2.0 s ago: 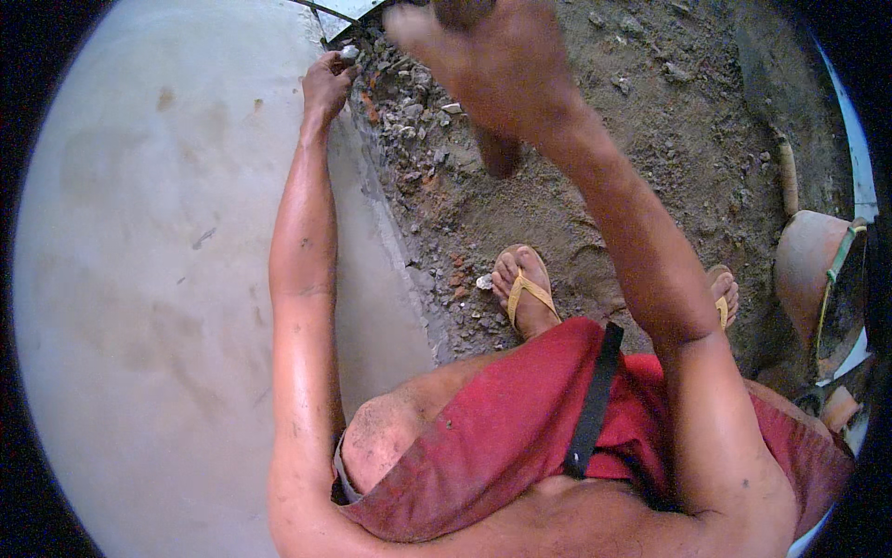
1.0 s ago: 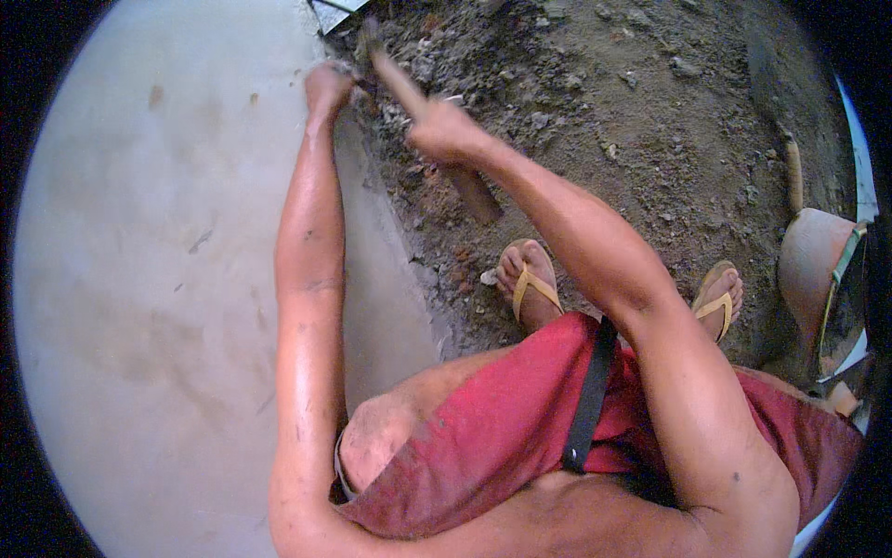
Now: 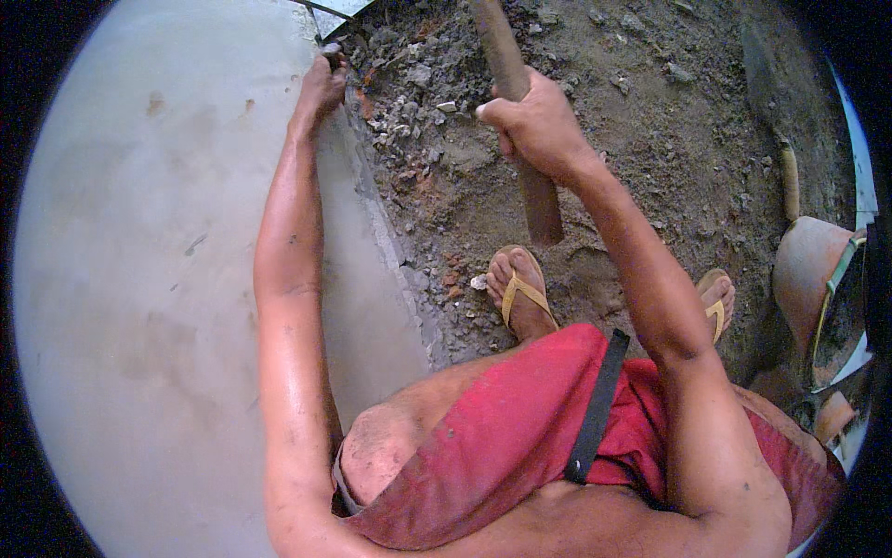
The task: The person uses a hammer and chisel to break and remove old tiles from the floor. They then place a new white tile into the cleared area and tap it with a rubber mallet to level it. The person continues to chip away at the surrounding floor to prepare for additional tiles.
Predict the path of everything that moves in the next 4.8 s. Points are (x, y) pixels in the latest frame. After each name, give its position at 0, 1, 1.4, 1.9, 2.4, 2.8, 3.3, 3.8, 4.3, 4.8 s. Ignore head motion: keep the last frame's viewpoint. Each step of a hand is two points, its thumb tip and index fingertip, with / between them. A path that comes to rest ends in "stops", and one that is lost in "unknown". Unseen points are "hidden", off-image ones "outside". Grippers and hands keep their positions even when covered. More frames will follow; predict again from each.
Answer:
wooden-handled hammer: (510, 81) (416, 123) (422, 127) (421, 118) (421, 108) (420, 100) (396, 127) (447, 116) (496, 109) (496, 108)
metal chisel: (332, 56) (346, 70) (364, 75) (354, 71) (349, 75) (355, 77) (339, 80) (356, 75) (345, 76) (316, 51)
left hand: (340, 68)/(337, 57) (356, 80)/(354, 68) (377, 81)/(376, 72) (359, 83)/(356, 73) (360, 88)/(356, 74) (374, 87)/(365, 82) (348, 92)/(343, 79) (367, 89)/(357, 78) (362, 75)/(349, 75) (333, 52)/(325, 50)
right hand: (484, 108)/(500, 97) (360, 84)/(367, 58) (416, 150)/(427, 146) (379, 78)/(391, 66) (333, 18)/(360, 1) (416, 141)/(426, 127) (398, 160)/(410, 146) (356, 62)/(366, 38) (487, 147)/(500, 143) (481, 149)/(494, 142)

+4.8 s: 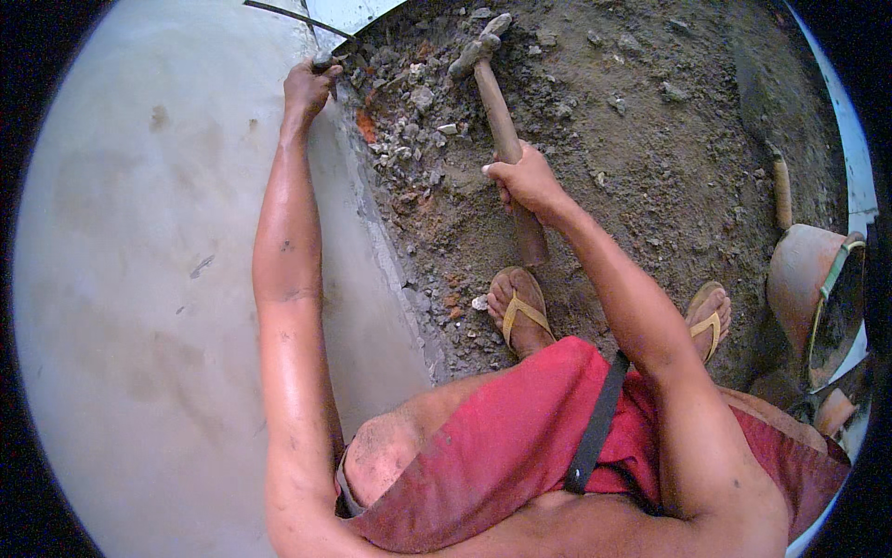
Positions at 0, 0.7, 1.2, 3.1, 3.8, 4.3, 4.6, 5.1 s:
wooden-handled hammer: (502, 128) (403, 57) (427, 121) (417, 129) (443, 100) (449, 71) (453, 51) (408, 120)
metal chisel: (323, 64) (342, 60) (337, 67) (318, 81) (321, 68) (336, 69) (337, 76) (349, 73)
left hand: (340, 66)/(332, 64) (354, 73)/(347, 63) (353, 78)/(343, 67) (336, 86)/(319, 89) (343, 71)/(331, 71) (353, 74)/(340, 68) (358, 79)/(347, 70) (366, 76)/(353, 68)
right hand: (487, 169)/(499, 161) outside (376, 72)/(385, 59) (335, 77)/(339, 55) (361, 33)/(365, 16) unknown

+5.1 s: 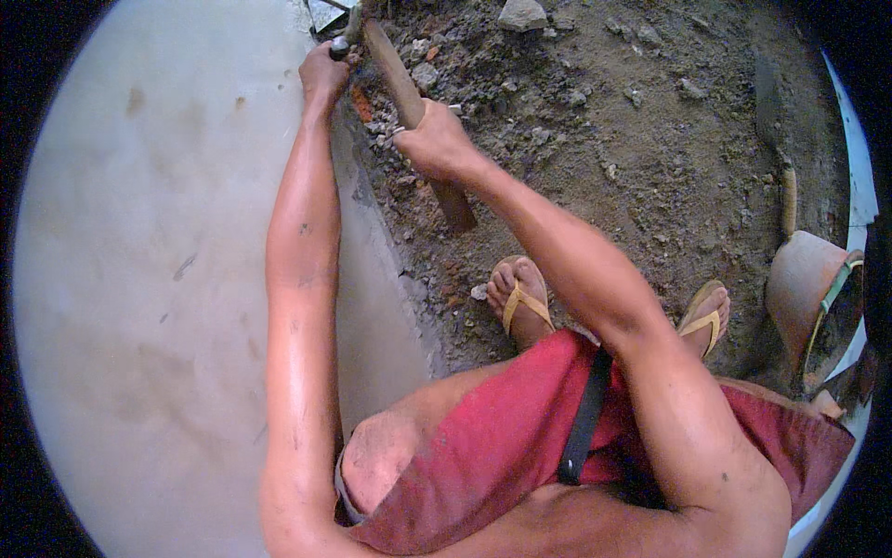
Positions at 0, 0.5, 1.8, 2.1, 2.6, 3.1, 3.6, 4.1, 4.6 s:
wooden-handled hammer: (406, 100) hidden hidden (394, 63) (409, 107) (466, 109) (512, 114) (498, 118) (448, 39)
metal chisel: (339, 50) (341, 42) (344, 44) (329, 55) (338, 59) (337, 52) (382, 52) (330, 31) (317, 39)
left hand: (357, 53)/(343, 44) (352, 52)/(334, 45) (351, 54)/(338, 48) (344, 63)/(330, 59) (352, 59)/(336, 57) (346, 64)/(329, 60) (369, 63)/(370, 48) (348, 39)/(333, 32) (335, 49)/(320, 44)
right hand: (395, 123)/(408, 113) (373, 23)/(386, 7) (372, 48)/(376, 21) (399, 110)/(403, 98) (413, 132)/(420, 125) (380, 58)/(386, 42) (509, 162)/(518, 154) (479, 144)/(488, 136) outside

